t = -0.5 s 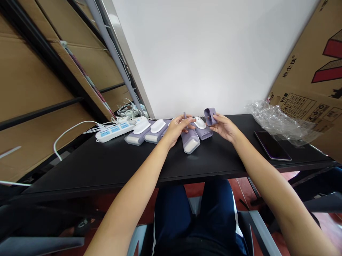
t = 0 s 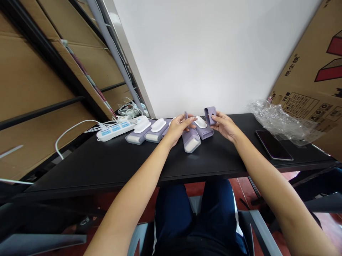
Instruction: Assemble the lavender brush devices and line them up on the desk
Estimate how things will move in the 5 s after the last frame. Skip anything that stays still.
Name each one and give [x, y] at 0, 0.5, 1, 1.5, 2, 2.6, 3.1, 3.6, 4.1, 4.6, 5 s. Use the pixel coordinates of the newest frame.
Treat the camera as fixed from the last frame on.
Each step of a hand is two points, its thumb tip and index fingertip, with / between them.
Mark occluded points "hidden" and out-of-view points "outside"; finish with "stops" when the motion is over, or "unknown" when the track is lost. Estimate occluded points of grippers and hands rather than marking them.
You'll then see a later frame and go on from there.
lavender cap with spring and plate: [211, 116] [211, 115] [207, 117] [211, 119] [224, 111] [222, 112] [229, 109] [231, 106] [231, 106] [223, 106] [222, 106]
lavender brush body with white head: [191, 140] [191, 140] [191, 140] [191, 140] [192, 141] [185, 135] [193, 129] [194, 128] stops
left hand: [194, 117]/[193, 116] [194, 118]/[192, 117] [195, 119]/[192, 118] [192, 117]/[190, 116] [199, 129]/[199, 132] [189, 136]/[190, 124] [191, 130]/[189, 113] [191, 132]/[194, 120] stops
right hand: [211, 116]/[210, 113] [210, 116]/[209, 112] [207, 119]/[206, 113] [209, 115]/[209, 114] [225, 106]/[224, 108] [222, 108]/[222, 110] [231, 104]/[228, 107] [233, 102]/[232, 104] [232, 103]/[233, 100] [223, 109]/[225, 100] [221, 110]/[222, 100]

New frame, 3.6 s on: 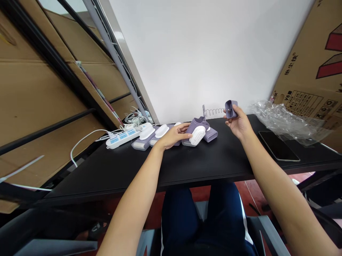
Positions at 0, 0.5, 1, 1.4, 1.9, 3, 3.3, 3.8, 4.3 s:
lavender cap with spring and plate: [231, 109] [231, 109] [222, 109] [222, 110] [214, 116] [211, 118] [211, 118] [211, 119] [209, 120]
right hand: [232, 105]/[232, 107] [232, 107]/[233, 103] [222, 112]/[224, 103] [220, 113]/[221, 104] [211, 119]/[211, 110] [210, 120]/[209, 110] [210, 120]/[209, 111] [210, 120]/[209, 113] [209, 121]/[207, 114]

